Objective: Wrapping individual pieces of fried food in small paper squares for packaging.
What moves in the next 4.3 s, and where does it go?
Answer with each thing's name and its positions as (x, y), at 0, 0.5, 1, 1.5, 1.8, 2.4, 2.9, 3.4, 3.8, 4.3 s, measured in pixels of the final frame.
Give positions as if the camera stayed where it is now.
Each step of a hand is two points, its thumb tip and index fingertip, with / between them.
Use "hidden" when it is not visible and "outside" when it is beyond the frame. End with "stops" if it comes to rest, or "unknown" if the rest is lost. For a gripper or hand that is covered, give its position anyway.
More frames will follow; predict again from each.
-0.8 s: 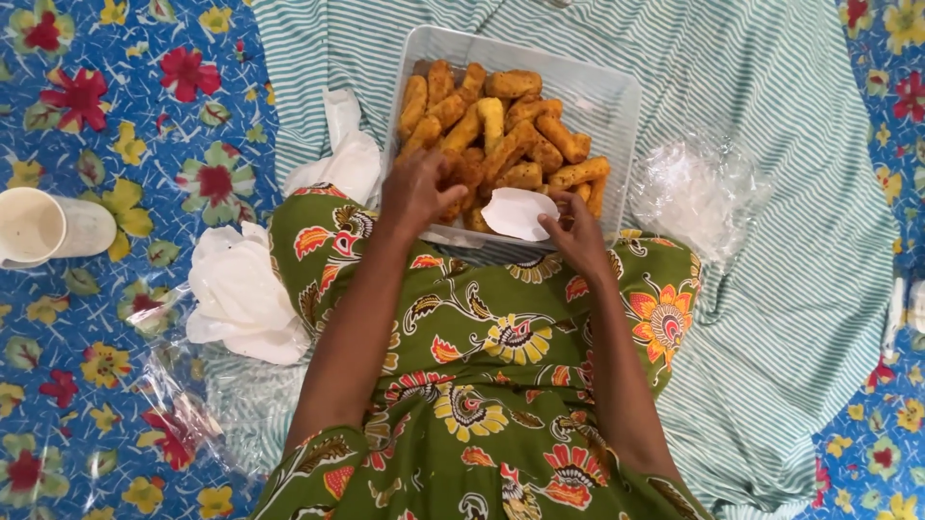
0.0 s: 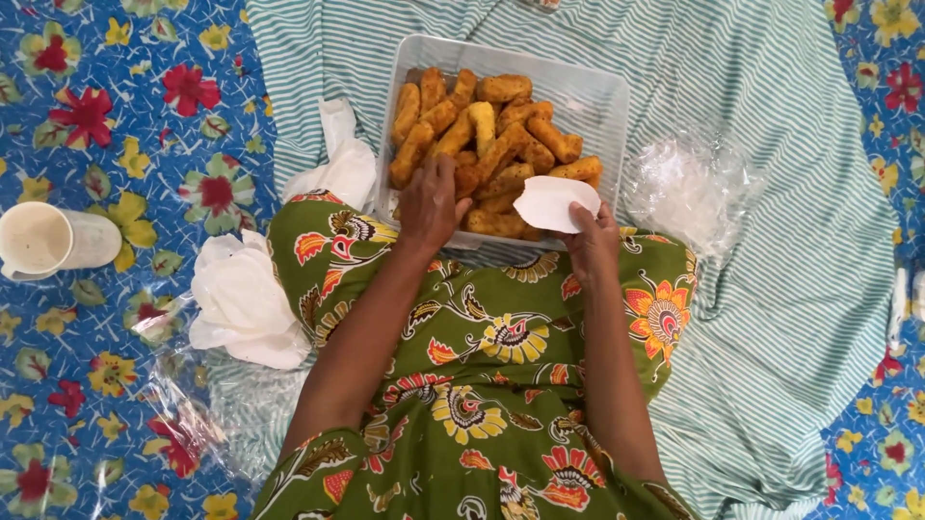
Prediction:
white paper square: (556, 204) (571, 210) (540, 211) (530, 211) (520, 208) (519, 207) (531, 215) (540, 220) (548, 216) (547, 208)
brown fried roll: (464, 181) (464, 181) (463, 183) (466, 177) (479, 184) (503, 200) (518, 209) (530, 215) stops
left hand: (465, 198)/(445, 157) (458, 198)/(445, 168) (460, 201)/(445, 168) (465, 197)/(452, 172) (492, 211)/(478, 172) (503, 221)/(494, 187) (519, 214)/(503, 181) (521, 229)/(517, 202) (534, 242)/(525, 197) (529, 234)/(524, 201)
right hand: (577, 203)/(583, 196) (588, 197)/(585, 192) (591, 184)/(556, 176) (595, 184)/(549, 177) (584, 173)/(536, 174) (559, 168)/(508, 169) (583, 181)/(534, 175) (589, 188)/(545, 182) (591, 190)/(547, 185) (598, 185)/(550, 176)

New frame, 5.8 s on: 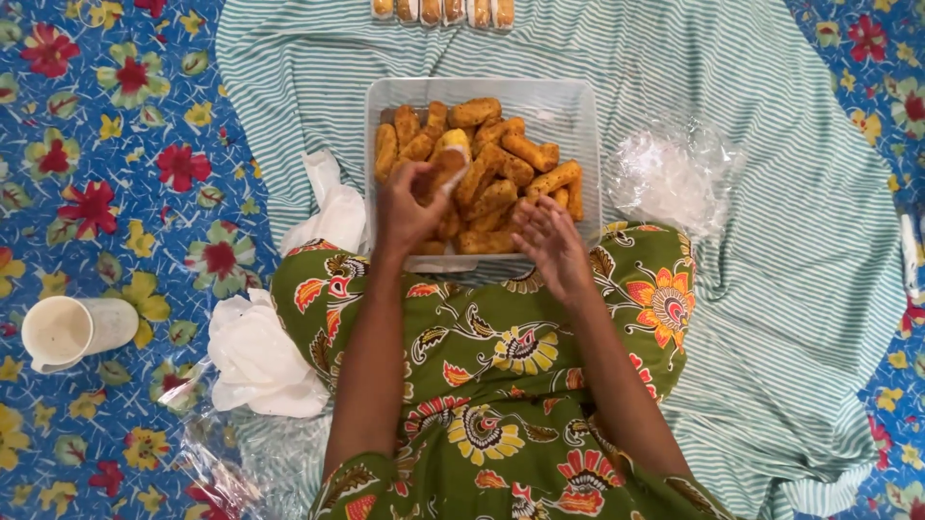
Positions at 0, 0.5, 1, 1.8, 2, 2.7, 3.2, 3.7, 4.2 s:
white paper square: (451, 173) (426, 161) (431, 160) (436, 161) stops
brown fried roll: (439, 172) (415, 162) (419, 163) (424, 162) stops
left hand: (444, 194)/(429, 169) (412, 182)/(404, 160) (417, 185)/(407, 162) (420, 164)/(408, 179) (439, 177)/(419, 152) (440, 176)/(439, 173) (442, 179)/(440, 175) (439, 180)/(438, 177) (437, 187)/(437, 179)
right hand: (554, 211)/(542, 195) (628, 237)/(614, 222) (620, 233)/(606, 217) (617, 232)/(607, 217) (615, 230)/(605, 215) (697, 211)/(713, 197) (655, 218)/(678, 185) (678, 202)/(683, 199) (681, 212)/(687, 198)

